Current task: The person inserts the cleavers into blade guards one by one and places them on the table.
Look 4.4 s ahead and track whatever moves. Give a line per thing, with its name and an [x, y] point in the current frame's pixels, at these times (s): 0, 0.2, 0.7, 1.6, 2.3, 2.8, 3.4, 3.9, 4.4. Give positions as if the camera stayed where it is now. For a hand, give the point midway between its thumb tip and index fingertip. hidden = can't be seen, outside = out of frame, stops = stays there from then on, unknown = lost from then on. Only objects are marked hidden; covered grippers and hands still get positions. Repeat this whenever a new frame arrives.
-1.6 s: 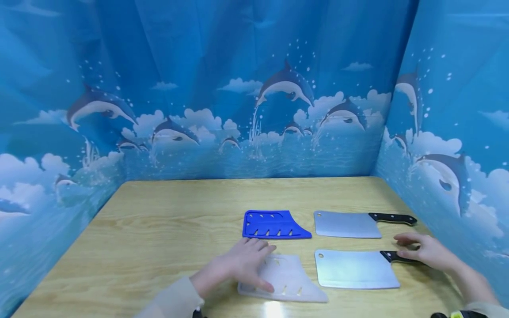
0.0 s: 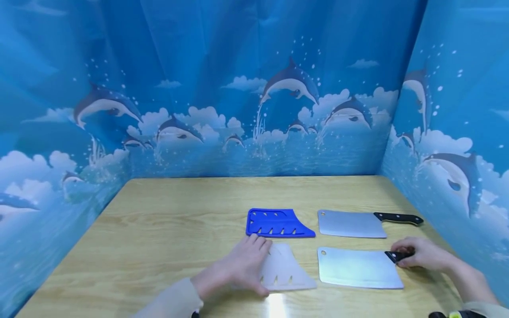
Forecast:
translucent white blade guard: [274, 268] [268, 263] [255, 255] [260, 252] [259, 245] [252, 245] [246, 251] [244, 262] [242, 267]
black-handled steel cleaver: [377, 267] [376, 267] [363, 253] [341, 236] [334, 236] [331, 244] [328, 250] [327, 261] [326, 266]
left hand: [270, 267] [263, 262] [251, 254] [254, 251] [251, 245] [245, 244] [237, 251] [238, 260] [233, 262]
right hand: [395, 258] [395, 261] [379, 251] [356, 232] [350, 233] [345, 239] [342, 244] [339, 251] [338, 256]

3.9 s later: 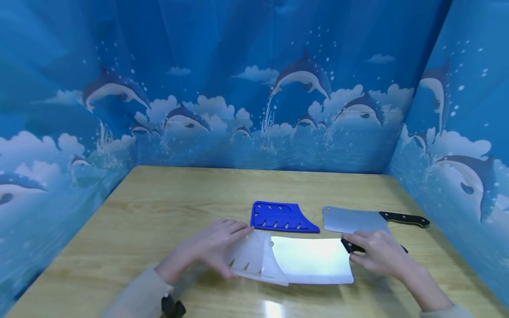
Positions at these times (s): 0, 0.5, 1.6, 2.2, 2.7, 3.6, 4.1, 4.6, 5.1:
translucent white blade guard: [250, 255] [247, 259] [245, 269] [256, 275] [262, 271] [269, 267] [272, 267] [284, 264] [304, 263]
black-handled steel cleaver: [332, 258] [331, 263] [332, 279] [310, 276] [305, 271] [299, 264] [299, 263] [311, 259] [330, 259]
left hand: [244, 253] [239, 255] [235, 266] [245, 270] [252, 266] [258, 264] [260, 263] [271, 261] [289, 260]
right hand: [345, 249] [344, 254] [344, 271] [321, 271] [318, 267] [309, 263] [307, 262] [319, 257] [339, 258]

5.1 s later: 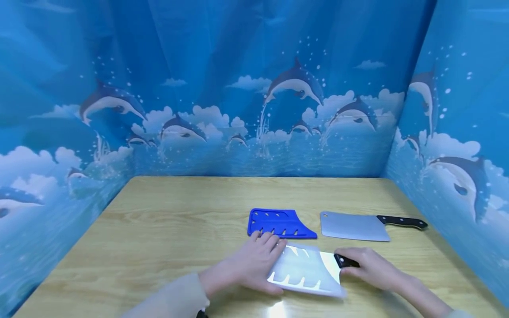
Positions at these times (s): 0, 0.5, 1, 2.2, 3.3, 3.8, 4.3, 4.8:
blue blade guard: [278, 223] [278, 223] [278, 223] [281, 226] [258, 229] [247, 227] [247, 231] [249, 238]
left hand: [285, 266] [291, 268] [289, 263] [274, 226] [251, 228] [240, 227] [235, 232] [236, 239]
right hand: [336, 263] [339, 262] [342, 257] [397, 222] [393, 224] [393, 227] [395, 232] [387, 230]

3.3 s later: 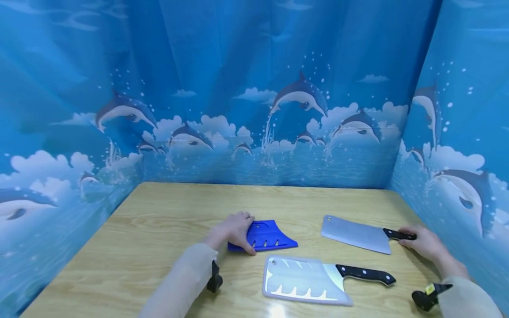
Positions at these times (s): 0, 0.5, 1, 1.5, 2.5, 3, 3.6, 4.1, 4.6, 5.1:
blue blade guard: [262, 236] [251, 234] [251, 237] [253, 244] [256, 246] [256, 248] [256, 246] [249, 246] [244, 244] [240, 254]
black-handled steel cleaver: [374, 237] [373, 238] [373, 240] [365, 237] [334, 235] [334, 236] [331, 234] [323, 238] [318, 244] [319, 256]
left hand: [255, 235] [244, 233] [238, 238] [240, 245] [242, 247] [242, 248] [242, 246] [236, 245] [231, 244] [228, 252]
right hand: [398, 235] [398, 238] [400, 243] [391, 241] [357, 234] [357, 234] [351, 233] [341, 238] [338, 243] [338, 251]

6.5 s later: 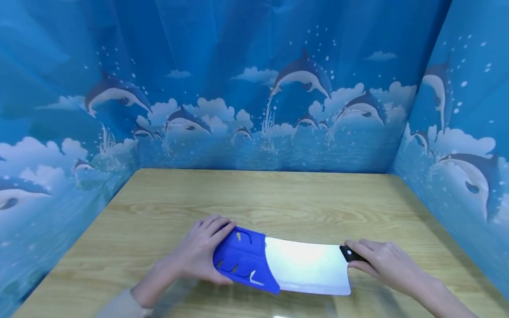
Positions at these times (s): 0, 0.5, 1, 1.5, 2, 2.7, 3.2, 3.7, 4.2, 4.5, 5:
blue blade guard: [243, 258] [248, 258] [247, 260] [243, 260] [257, 263] [261, 262] [268, 259] [271, 255] [271, 251] [279, 243] [294, 222]
black-handled steel cleaver: [328, 265] [325, 266] [324, 269] [317, 269] [302, 265] [302, 262] [298, 258] [296, 253] [299, 246] [309, 239] [321, 218]
left hand: [234, 252] [237, 254] [239, 256] [235, 255] [248, 257] [251, 256] [257, 255] [260, 251] [259, 247] [259, 238] [274, 219]
right hand: [345, 257] [343, 260] [341, 262] [334, 262] [318, 259] [318, 257] [312, 255] [309, 252] [310, 247] [321, 240] [341, 218]

